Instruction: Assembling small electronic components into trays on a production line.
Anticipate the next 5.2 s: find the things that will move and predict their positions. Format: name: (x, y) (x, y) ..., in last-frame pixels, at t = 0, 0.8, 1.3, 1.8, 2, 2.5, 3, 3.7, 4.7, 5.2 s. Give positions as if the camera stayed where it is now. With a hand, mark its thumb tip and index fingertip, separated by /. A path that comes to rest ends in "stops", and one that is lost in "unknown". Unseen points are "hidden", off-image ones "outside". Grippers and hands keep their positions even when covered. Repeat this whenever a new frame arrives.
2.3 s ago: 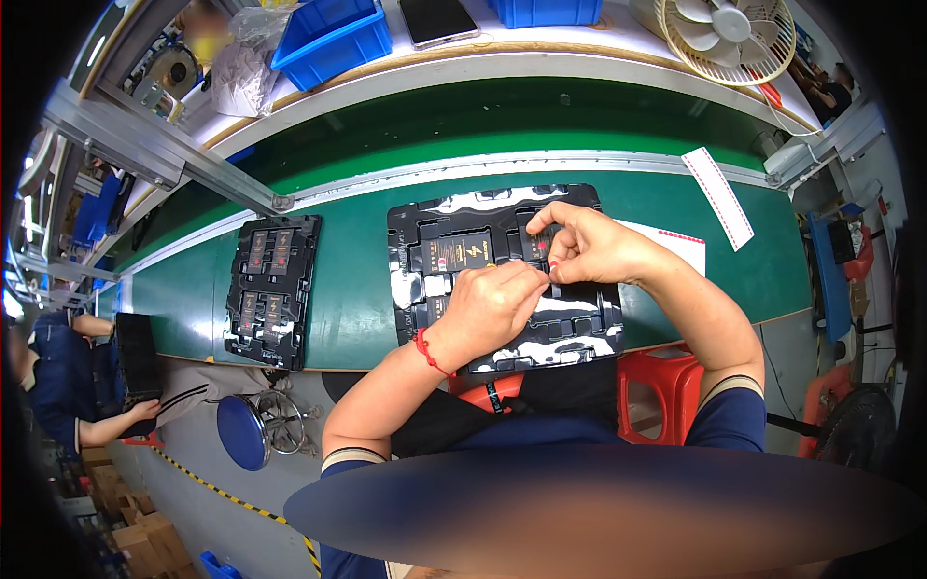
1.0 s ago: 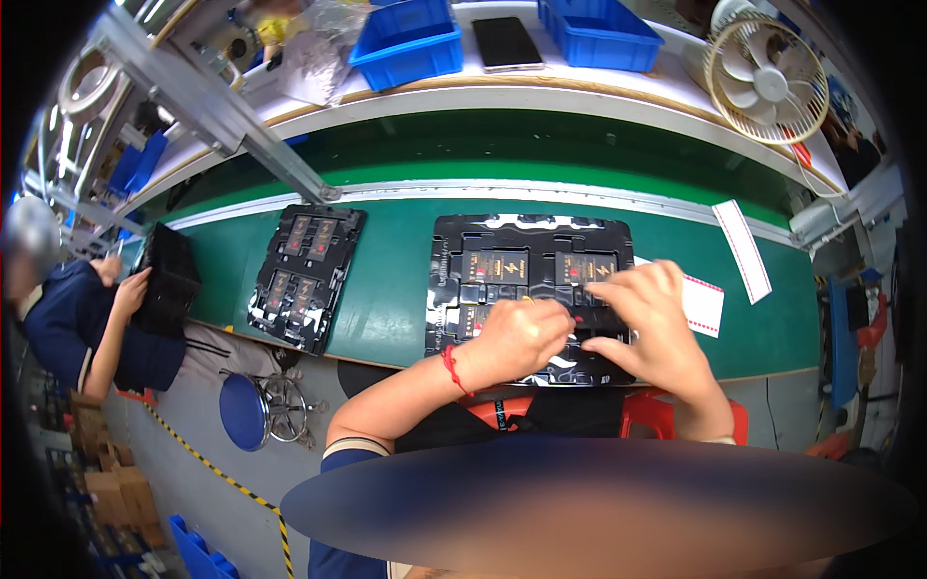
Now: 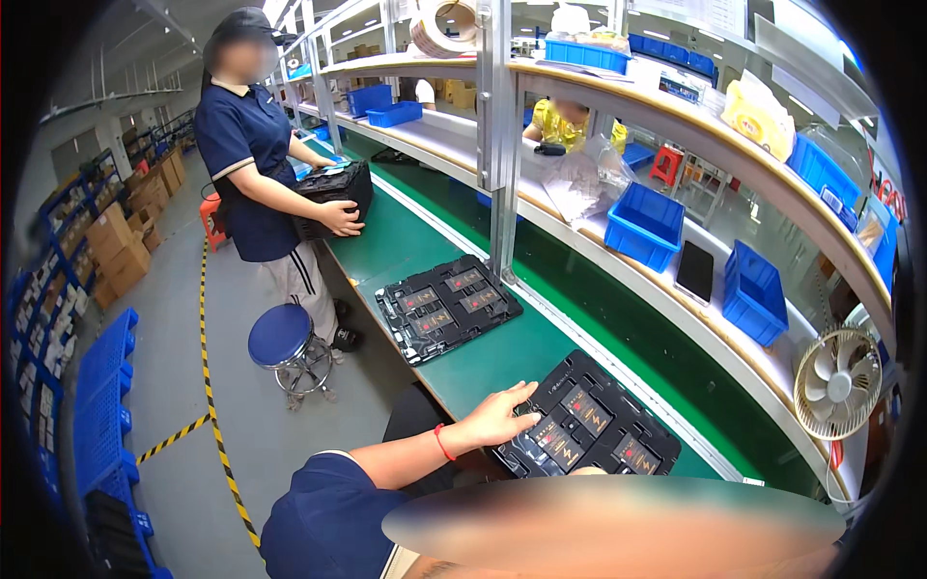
black plastic battery tray: (587, 431) (579, 383) (433, 307) (443, 310) (445, 306) (442, 312) (450, 310) stops
left hand: (535, 417)/(533, 383) (513, 388)/(527, 368) (384, 321)/(389, 314) (402, 329)/(373, 322) (403, 326)/(372, 315) (404, 336)/(374, 319) (502, 355)/(511, 345) (549, 417)/(575, 410) (580, 397)/(586, 389) (580, 398)/(585, 392)
right hand: (635, 498)/(666, 479) (663, 491)/(670, 478) (666, 495)/(665, 486) (662, 497)/(661, 490) (662, 493)/(661, 485) (658, 496)/(657, 488) (683, 520)/(692, 512) (683, 532)/(684, 532) (597, 393)/(604, 374) (594, 398)/(600, 376)

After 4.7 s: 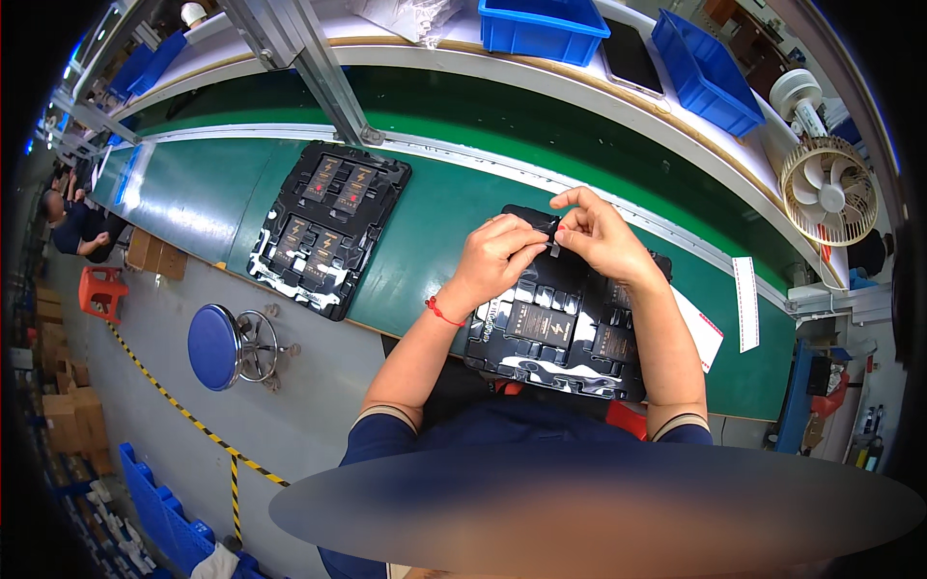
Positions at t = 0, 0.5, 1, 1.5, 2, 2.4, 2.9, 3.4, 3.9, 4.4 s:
white sheet of red stickers: (695, 330) (695, 330) (695, 330) (695, 330) (695, 330) (676, 322) (686, 330) (697, 335) stops
black phone battery: (539, 243) (538, 242) (540, 243) (545, 251) (560, 271) (552, 270) stops
black phone battery: (620, 294) (620, 294) (620, 294) (620, 294) (620, 294) (620, 294) (626, 294) (631, 285) (621, 278) (620, 274)
left hand: (539, 247)/(542, 236) (539, 248)/(543, 240) (538, 249)/(541, 241) (538, 248)/(544, 242) (530, 288)/(526, 275) (541, 274)/(539, 267) (598, 301)/(625, 280) (612, 289)/(612, 279) (614, 279)/(617, 274) (613, 280)/(617, 275)
right hand: (557, 234)/(554, 207) (555, 239)/(549, 209) (557, 239)/(562, 213) (556, 255)/(560, 248) (702, 299)/(706, 293) (690, 320)/(691, 314) (704, 332)/(706, 331) (656, 279)/(657, 278) (627, 271)/(627, 248) (628, 277)/(630, 250)

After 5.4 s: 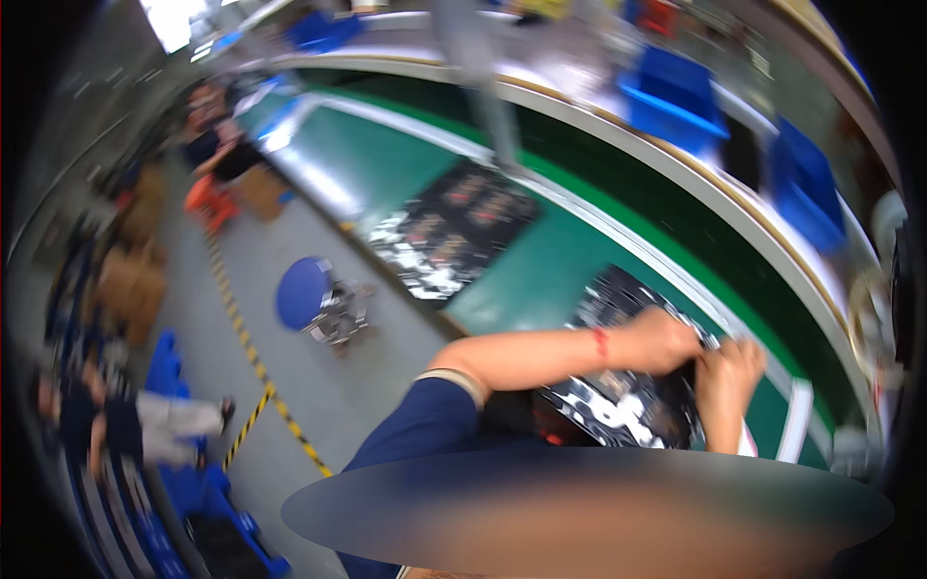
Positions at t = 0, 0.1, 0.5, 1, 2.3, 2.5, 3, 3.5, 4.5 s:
white sheet of red stickers: (738, 439) (738, 439) (738, 439) (738, 439) (738, 439) (738, 439) (738, 439) (738, 439) (720, 427)
black phone battery: (692, 358) (706, 363) hidden hidden (693, 378) stops
left hand: (687, 354)/(686, 354) (694, 358)/(692, 358) (690, 356)/(691, 354) (684, 394)/(679, 376) (432, 224)/(466, 249) (427, 263)/(462, 273) (582, 377)/(594, 371) (565, 376)/(581, 369) (579, 351)/(585, 346)
right hand: (703, 359)/(707, 359) (710, 364)/(715, 364) (702, 363)/(709, 354) (714, 395)/(733, 380) unknown

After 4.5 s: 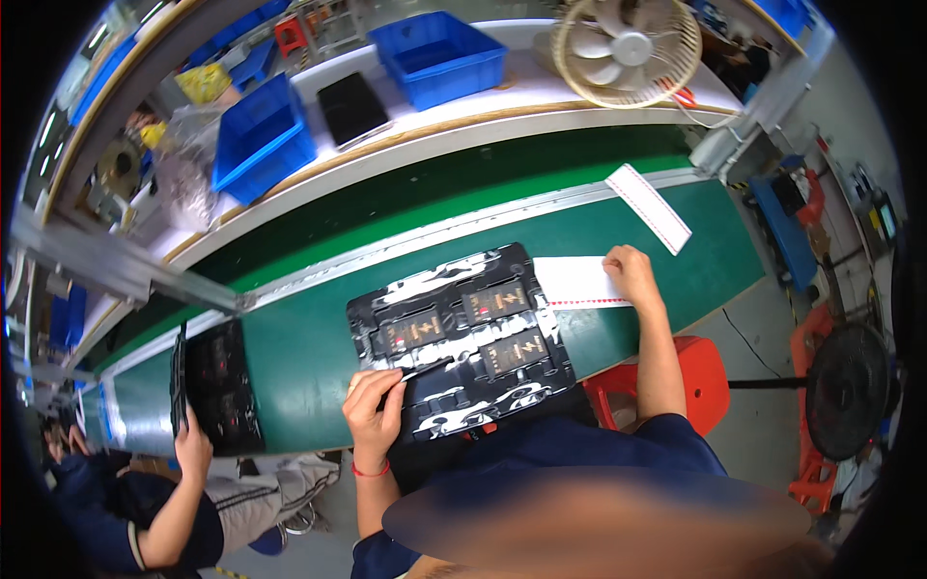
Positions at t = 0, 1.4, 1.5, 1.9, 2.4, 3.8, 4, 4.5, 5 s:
white sheet of red stickers: (585, 281) (568, 300) (568, 300) (568, 300) (568, 300) (590, 280) stops
left hand: (401, 382)/(398, 376) (418, 372)/(415, 368) (418, 372)/(415, 368) (418, 372)/(415, 368) (418, 372)/(415, 368) (426, 398)/(416, 386) (456, 354)/(457, 338) (480, 328)/(479, 299) (483, 326)/(480, 303)
right hand: (612, 266)/(611, 263) (421, 360)/(405, 343) (421, 360)/(405, 342) (422, 358)/(401, 341) (418, 348)/(400, 331) (620, 257)/(617, 248) (621, 263)/(618, 251) (623, 265)/(618, 252) (621, 268)/(622, 264)

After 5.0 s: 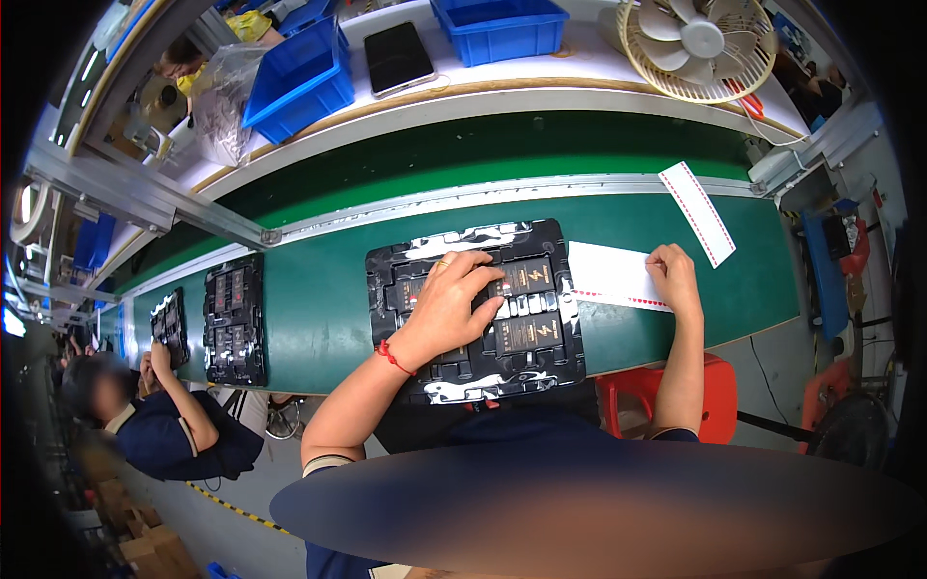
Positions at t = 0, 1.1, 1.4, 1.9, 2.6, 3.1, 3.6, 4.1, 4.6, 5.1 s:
black plastic battery tray: (477, 311) (477, 311) (477, 311) (477, 311) (477, 311) (477, 311) (477, 311) (473, 311) (473, 303) (414, 326)
black phone battery: (529, 333) (526, 332) (530, 323) (531, 320) (534, 319) (531, 320) (537, 324) (239, 344) stops
left hand: (496, 302)/(497, 278) (506, 360)/(505, 346) (508, 344)/(508, 335) (510, 328)/(509, 321) (511, 329)/(511, 320) (503, 328)/(508, 317) (508, 337)/(513, 327) (448, 346)/(431, 325) (403, 336)/(371, 301) (336, 367)/(324, 331)
right hand: (653, 268)/(654, 263) (568, 342)/(517, 299) (562, 327)/(536, 258) (522, 308)/(498, 271) (523, 315)/(495, 277) (527, 322)/(526, 313) (534, 340)/(529, 320) (558, 328)/(575, 274) (573, 299)/(586, 261) (543, 279)/(537, 254)

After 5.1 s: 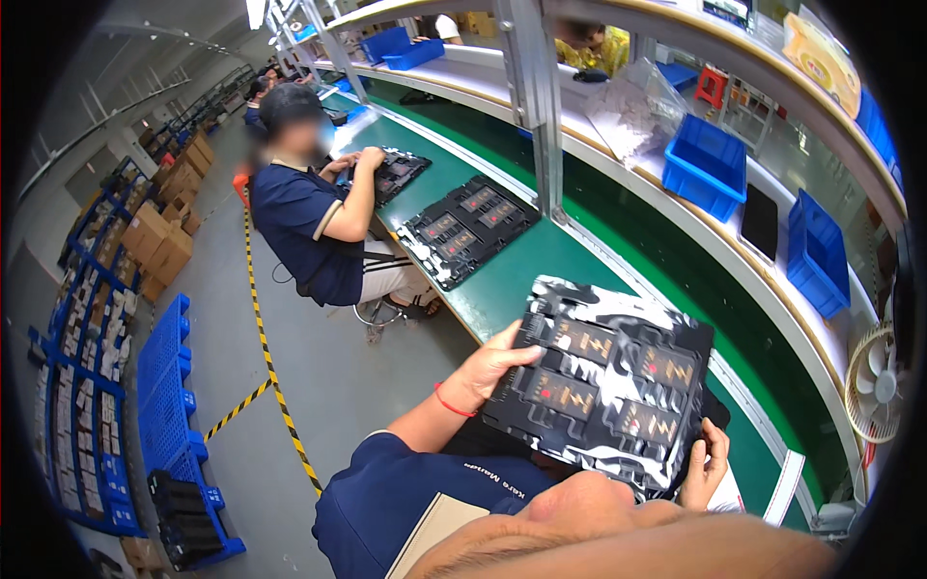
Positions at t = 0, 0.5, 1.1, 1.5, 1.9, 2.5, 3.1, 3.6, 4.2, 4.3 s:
black plastic battery tray: (601, 384) (459, 235) (469, 227) stops
white sheet of red stickers: (727, 492) (727, 492) (727, 492) (727, 492) (727, 492) (709, 485) (708, 485) (728, 482) stops
black phone battery: hidden (641, 377) (641, 377) (641, 377) (641, 377) (641, 377) (641, 377) (644, 374) (641, 356) (639, 356)
left hand: (538, 350)/(547, 317) (412, 254)/(405, 241) (431, 245)/(405, 246) (423, 252)/(393, 251) (626, 411)/(640, 404) (634, 413)/(655, 422) (600, 372)/(621, 365) (616, 371)/(631, 359) (632, 358)/(637, 354) (633, 358)/(638, 354)
right hand: (694, 442)/(703, 425) (667, 437)/(682, 424) (667, 439)/(683, 426) (664, 443)/(681, 429) (690, 444)/(696, 446) (732, 505)/(737, 499) (724, 510)/(724, 513) (708, 408)/(712, 407) (650, 356)/(656, 333) (647, 357)/(654, 333)

